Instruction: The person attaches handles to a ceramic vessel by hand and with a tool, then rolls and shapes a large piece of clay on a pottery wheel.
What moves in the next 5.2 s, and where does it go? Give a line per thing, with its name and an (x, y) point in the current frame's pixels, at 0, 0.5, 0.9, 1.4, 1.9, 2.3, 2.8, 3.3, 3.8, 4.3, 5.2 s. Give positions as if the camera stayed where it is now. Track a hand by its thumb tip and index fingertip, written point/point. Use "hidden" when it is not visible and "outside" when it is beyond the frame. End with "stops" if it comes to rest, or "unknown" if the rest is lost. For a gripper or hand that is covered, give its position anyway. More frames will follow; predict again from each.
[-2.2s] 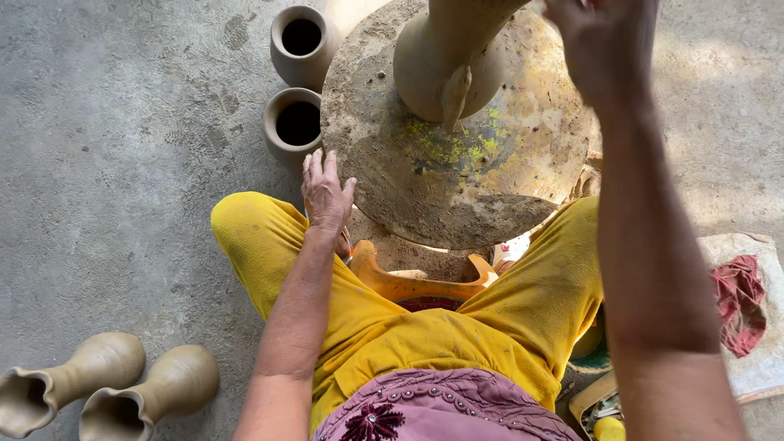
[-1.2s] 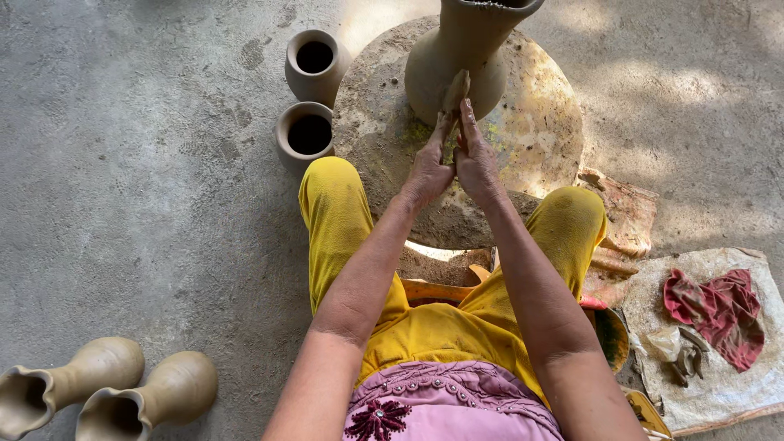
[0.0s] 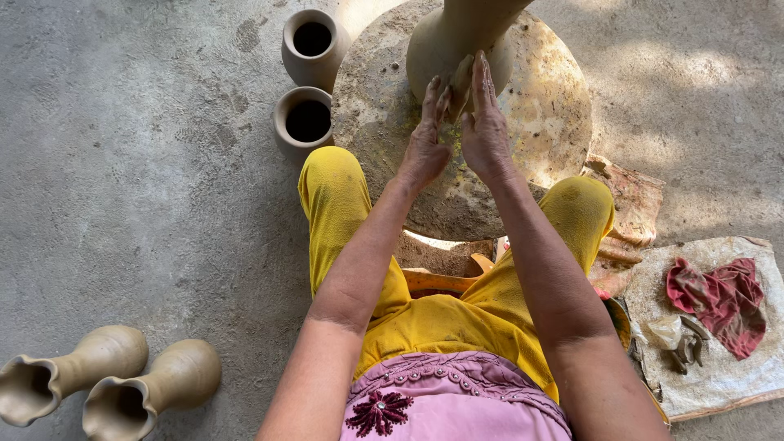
lump of brown clay: hidden hidden hidden hidden hidden hidden (515, 174) (516, 171) (522, 179) (510, 187) (580, 178)
left hand: (438, 141)/(434, 72) (401, 168)/(395, 143) (388, 178)/(366, 140) (374, 214)/(365, 148) (372, 238)/(361, 166) (370, 240)/(354, 180) (359, 242)/(343, 192) (352, 245)/(338, 205) (349, 246)/(333, 200) (360, 242)/(348, 196) (350, 230)/(342, 179)
right hand: (471, 117)/(481, 62) (468, 75)/(466, 67) (506, 125)/(511, 128) (683, 265)/(689, 258) (559, 240)/(572, 227) (548, 187)/(539, 159) (521, 171)/(521, 154) (521, 170)/(523, 172) (522, 193)/(517, 170) (512, 197)/(506, 180) (579, 173)/(587, 175)

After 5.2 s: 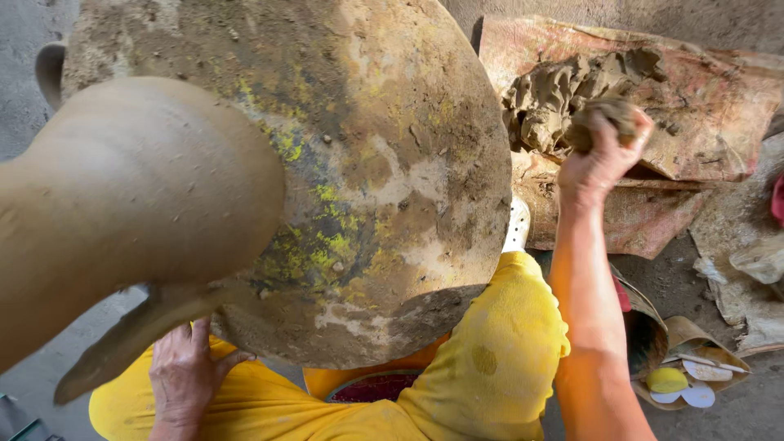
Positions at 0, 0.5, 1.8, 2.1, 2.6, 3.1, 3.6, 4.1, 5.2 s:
lump of brown clay: (604, 124) (671, 268) (440, 278) (391, 291) (262, 403) outside outside outside outside
left hand: (248, 356)/(205, 305) (386, 433)/(351, 346) (397, 277)/(455, 225) (344, 293)/(388, 240) (161, 424)/(257, 345) outside outside/(259, 434) outside outside/(264, 392)
right hand: (598, 117)/(620, 110) (669, 264)/(666, 262) (548, 148)/(547, 147) (720, 200)/(723, 204) outside/(349, 427) outside outside outside outside

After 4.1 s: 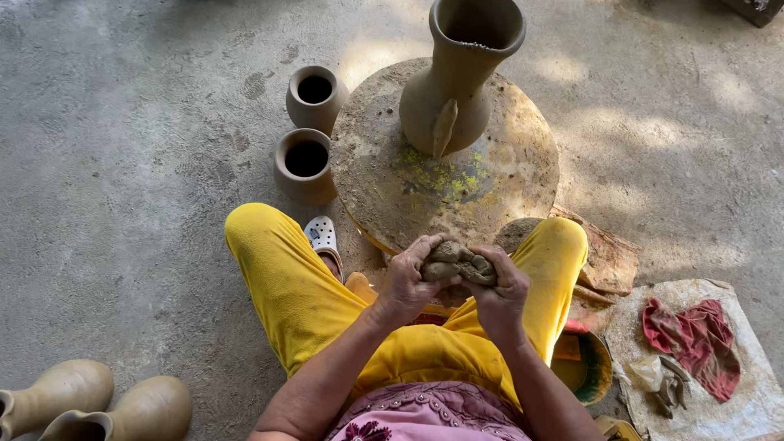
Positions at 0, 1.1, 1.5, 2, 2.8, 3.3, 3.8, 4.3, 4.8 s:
lump of brown clay: (458, 263) (439, 244) (447, 260) (445, 252) (462, 248) (454, 257) (456, 255) (444, 265) (455, 261)
left hand: (460, 284)/(448, 238) (432, 234)/(422, 209) (452, 281)/(427, 214) (437, 237)/(426, 225) (431, 278)/(397, 193) (452, 253)/(446, 232) (445, 272)/(451, 224) (431, 233)/(439, 242) (446, 259)/(444, 226)
right hand: (456, 277)/(468, 250) (458, 278)/(484, 219) (442, 298)/(460, 226) (450, 265)/(455, 251) (469, 246)/(486, 226) (452, 295)/(463, 219) (449, 268)/(453, 240) (476, 249)/(496, 194) (465, 260)/(469, 231)

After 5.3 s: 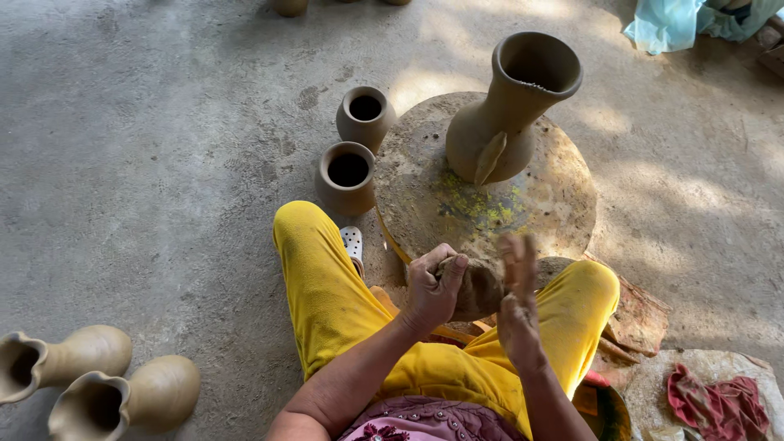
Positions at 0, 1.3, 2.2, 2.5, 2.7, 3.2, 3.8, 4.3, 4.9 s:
lump of brown clay: (474, 288) (501, 285) (507, 295) (500, 304) (512, 312) (512, 293) (505, 299) (497, 277) (491, 268)
left hand: (469, 262)/(463, 274) (497, 299)/(490, 233) (492, 279)/(520, 263) (501, 284)/(501, 285) (520, 300)/(516, 286) (521, 269)/(506, 261) (506, 290)/(516, 269) (511, 279)/(507, 241) (477, 233)/(477, 205)
right hand: (507, 293)/(515, 246) (533, 258)/(499, 259) (548, 299)/(570, 230) (563, 285)/(559, 242) (540, 259)/(490, 254) (547, 269)/(528, 275) (558, 282)/(584, 227) (529, 242)/(498, 246) (523, 261)/(507, 238)

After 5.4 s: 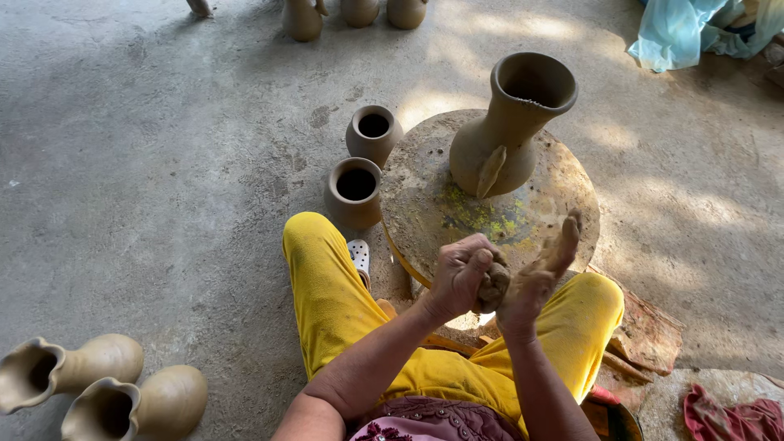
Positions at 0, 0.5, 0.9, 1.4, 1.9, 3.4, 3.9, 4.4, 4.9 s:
lump of brown clay: (492, 282) (509, 255) (497, 272) (491, 287) (505, 262) (508, 256) (496, 289) (479, 273) (487, 260)
left hand: (486, 255)/(500, 260) (509, 267)/(501, 222) (483, 245)/(483, 211) (480, 264)/(501, 259) (487, 261)/(486, 214) (505, 261)/(497, 228) (474, 237)/(496, 219) (474, 233)/(484, 253) (506, 269)/(481, 201)
right hand: (544, 274)/(571, 214) (551, 256)/(516, 249) (542, 264)/(521, 249) (558, 263)/(579, 217) (556, 246)/(516, 243) (543, 250)/(515, 247) (548, 288)/(552, 213) (511, 283)/(545, 222) (464, 279)/(481, 257)

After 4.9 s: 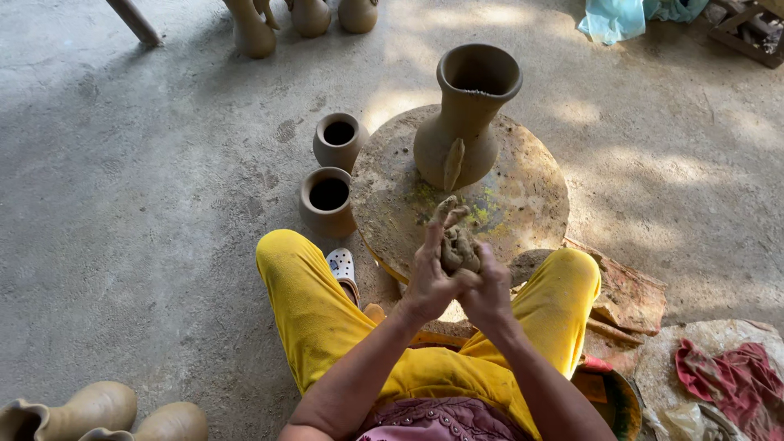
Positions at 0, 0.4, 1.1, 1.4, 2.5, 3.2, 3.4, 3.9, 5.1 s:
lump of brown clay: (459, 252) (451, 256) (455, 244) (451, 239) (494, 254) (522, 260) (526, 260) (505, 258) (501, 275)
left hand: (476, 260)/(444, 195) (476, 246)/(454, 202) (491, 254)/(454, 201) (483, 267)/(435, 197) (515, 299)/(504, 231) (508, 317)/(524, 274) (511, 316)/(525, 263) (516, 307)/(482, 206) (512, 336)/(503, 251)
right hand: (442, 274)/(455, 250) (449, 308)/(453, 255) (440, 284)/(460, 260) (451, 284)/(478, 245) (467, 253)/(473, 206) (544, 241)/(521, 184) (547, 243)/(526, 184) (490, 235)/(498, 188) (498, 229)/(488, 191)

